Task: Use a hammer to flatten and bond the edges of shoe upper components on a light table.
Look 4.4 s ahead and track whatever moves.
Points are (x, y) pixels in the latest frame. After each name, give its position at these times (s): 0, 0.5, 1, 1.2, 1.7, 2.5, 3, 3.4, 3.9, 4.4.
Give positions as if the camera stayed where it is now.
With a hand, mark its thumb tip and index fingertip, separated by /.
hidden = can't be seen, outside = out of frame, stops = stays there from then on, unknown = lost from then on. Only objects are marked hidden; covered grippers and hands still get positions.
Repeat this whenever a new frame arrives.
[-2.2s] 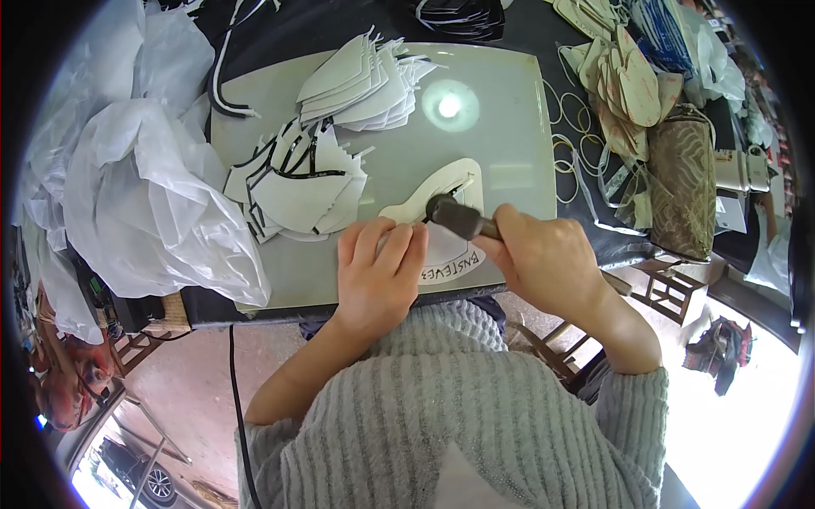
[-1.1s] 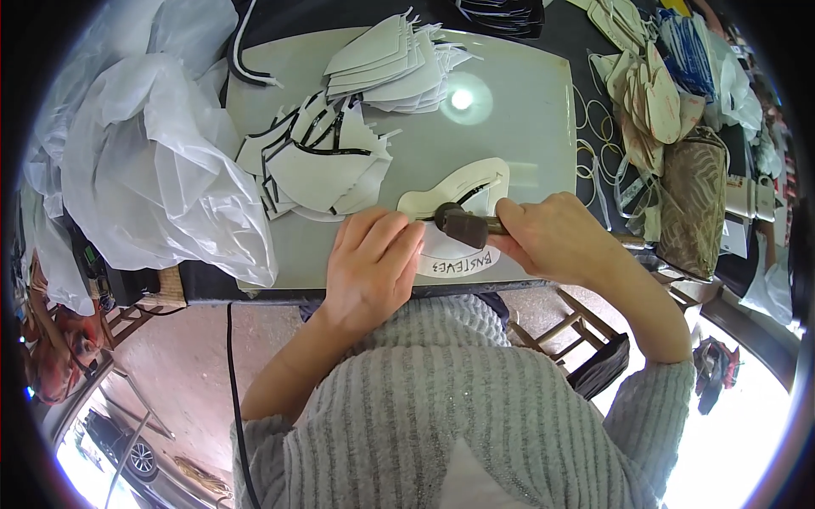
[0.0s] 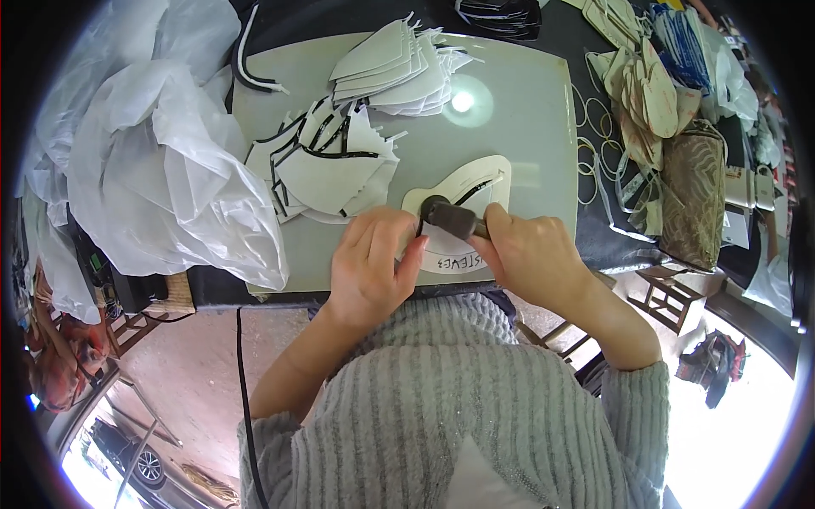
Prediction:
metal hammer with wooden handle: (475, 228) (508, 214) (509, 216) (512, 212) (568, 200) (536, 207) (587, 203) (529, 225) (484, 233) (483, 231)
left hand: (414, 236)/(410, 221) (414, 221)/(412, 192) (418, 216)/(416, 196) (418, 217)/(416, 200) (418, 214)/(415, 199) (452, 195)/(443, 187) (395, 200)/(400, 191) (400, 239)/(400, 216) (411, 219)/(412, 192) (413, 213)/(417, 193)
right hand: (467, 245)/(503, 242) (494, 227)/(526, 232) (498, 229)/(525, 228) (504, 222)/(532, 226) (528, 215)/(557, 224) (522, 216)/(546, 229) (550, 214)/(571, 224) (516, 228)/(548, 234) (481, 247)/(514, 249) (481, 245)/(513, 245)

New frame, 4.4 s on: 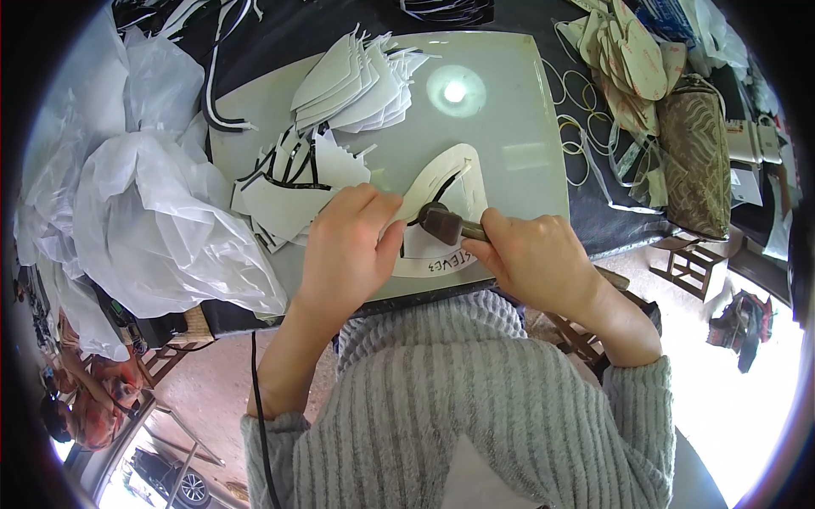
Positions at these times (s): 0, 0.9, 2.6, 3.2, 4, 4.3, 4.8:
metal hammer with wooden handle: (469, 230) (464, 229) (505, 140) (473, 135) (478, 135) (493, 137) (508, 133)
white shoe piece with black trim: (437, 239) (434, 239) (446, 204) (437, 197) (300, 234) stops
white shoe piece with black trim: (323, 71) (323, 71) (323, 71) (323, 71) (323, 71) (328, 78) (352, 92)
left hand: (394, 223)/(394, 203) (394, 226)/(392, 205) (470, 229)/(434, 220) (468, 206)/(445, 215) (324, 72)/(300, 76) (336, 83)/(311, 70) (361, 105)/(339, 96)
right hand: (467, 246)/(502, 240) (461, 247)/(497, 239) (500, 146)/(499, 185) (473, 143)/(478, 175) (480, 146)/(488, 179) (489, 148)/(494, 180) (491, 142)/(496, 166)

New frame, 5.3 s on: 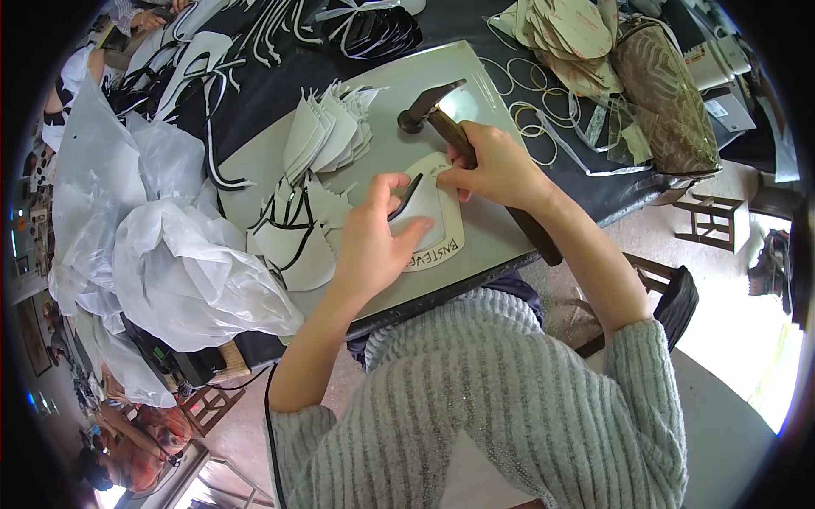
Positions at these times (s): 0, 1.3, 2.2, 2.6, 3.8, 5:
metal hammer with wooden handle: (452, 134) (430, 145) (435, 143) (438, 149) (504, 178) (504, 190)
cream card template with lettering: (427, 216) (427, 216) (427, 216) (427, 216) (425, 241) (454, 237)
white shoe piece with black trim: (418, 213) (423, 218) (429, 224) (438, 220) (437, 239) (457, 236)
left hand: (427, 219)/(402, 183) (416, 225)/(396, 195) (405, 242)/(388, 217) (435, 259)/(426, 212) (437, 236)/(433, 211) (441, 228)/(448, 209)
right hand: (443, 174)/(459, 162) (434, 190)/(459, 167) (437, 191)/(459, 165) (442, 191)/(462, 167) (504, 190)/(530, 189) (500, 210)/(527, 202)

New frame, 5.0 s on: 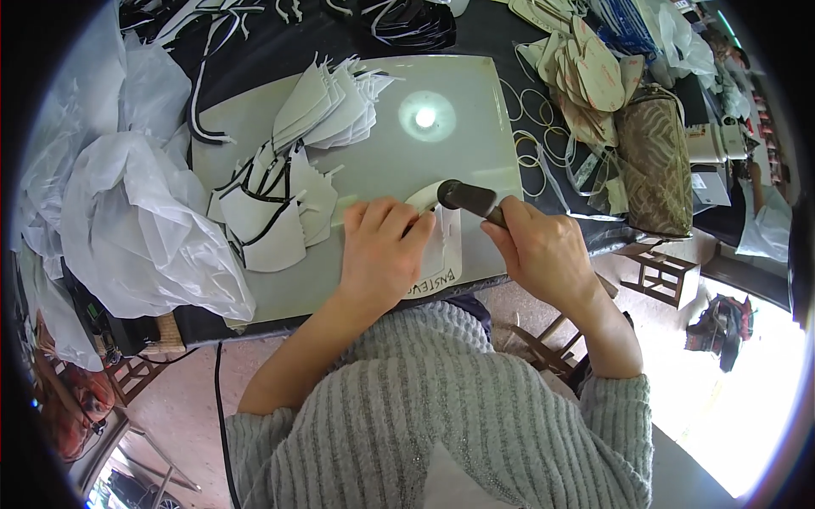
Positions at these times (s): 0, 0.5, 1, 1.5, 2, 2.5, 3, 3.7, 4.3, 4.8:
metal hammer with wooden handle: (490, 211) (476, 217) (485, 215) (482, 216) (481, 221) (497, 223) (481, 222) (491, 203) (469, 218) (469, 219)
left hand: (418, 235)/(430, 218) (414, 235)/(425, 219) (412, 243)/(422, 222) (409, 253)/(417, 229) (407, 256)/(417, 230) (410, 252)/(421, 228) (421, 217)/(413, 216) (416, 217)/(421, 209) (409, 230)/(422, 215) (406, 245)/(418, 224)

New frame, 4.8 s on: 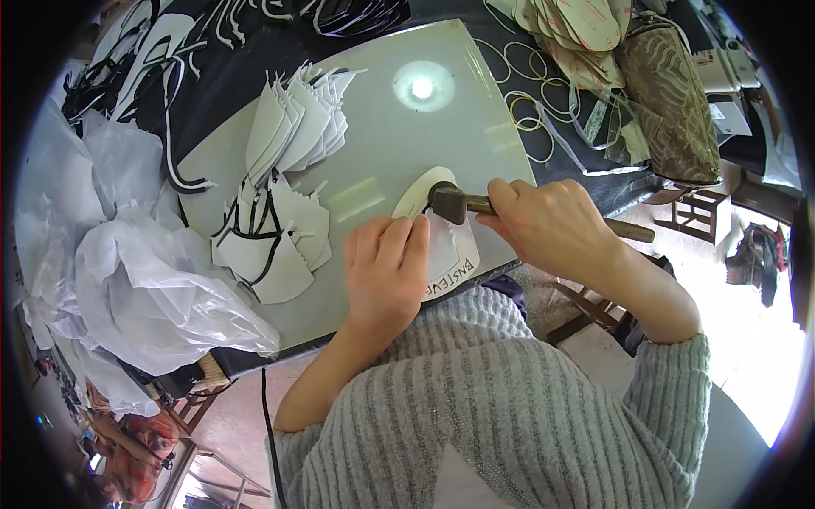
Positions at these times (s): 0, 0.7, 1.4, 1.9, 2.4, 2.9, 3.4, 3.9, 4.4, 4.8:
metal hammer with wooden handle: (476, 204) (479, 206) (487, 207) (483, 213) (486, 212) (477, 216) (490, 216) (493, 207) (506, 213) (493, 216)
left hand: (416, 243)/(423, 221) (418, 245)/(421, 221) (415, 249)/(423, 224) (423, 256)/(421, 223) (414, 247)/(417, 226) (423, 258)/(422, 229) (416, 261)/(422, 238) (418, 264)/(425, 236) (423, 264)/(422, 235) (411, 260)/(418, 238)
right hand: (484, 221)/(515, 207) (485, 225)/(517, 213) (487, 222)/(518, 210) (481, 230)/(516, 221) (485, 230)/(514, 220) (477, 229)/(514, 219) (487, 232)/(519, 221) (489, 226)/(520, 217) (480, 239)/(515, 228) (487, 235)/(519, 225)

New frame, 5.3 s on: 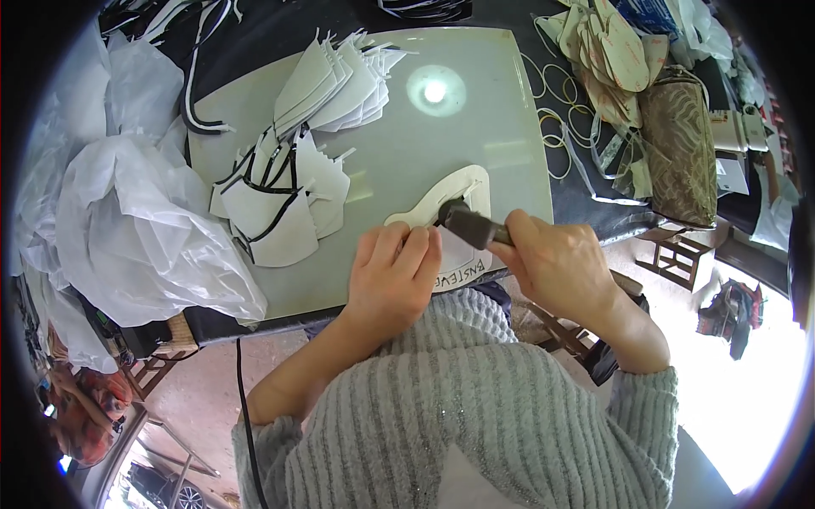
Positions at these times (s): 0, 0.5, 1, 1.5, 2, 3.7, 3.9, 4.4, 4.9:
metal hammer with wooden handle: (492, 233) (499, 234) (492, 241) (505, 248) (483, 247) (454, 248) (490, 227) (524, 218) (518, 220)
left hand: (427, 264)/(431, 233) (415, 255)/(430, 237) (414, 260)/(426, 239) (411, 262)/(420, 244) (411, 268)/(418, 246) (399, 256)/(397, 252) (397, 246)/(395, 236) (399, 236)/(398, 219) (427, 224)/(444, 214)
right hand: (493, 247)/(522, 242) (490, 251)/(525, 242) (486, 254)/(521, 247) (488, 254)/(525, 243) (478, 258)/(512, 248) (456, 265)/(489, 255) (473, 250)/(504, 245) (513, 236)/(533, 231) (509, 235)/(537, 238)

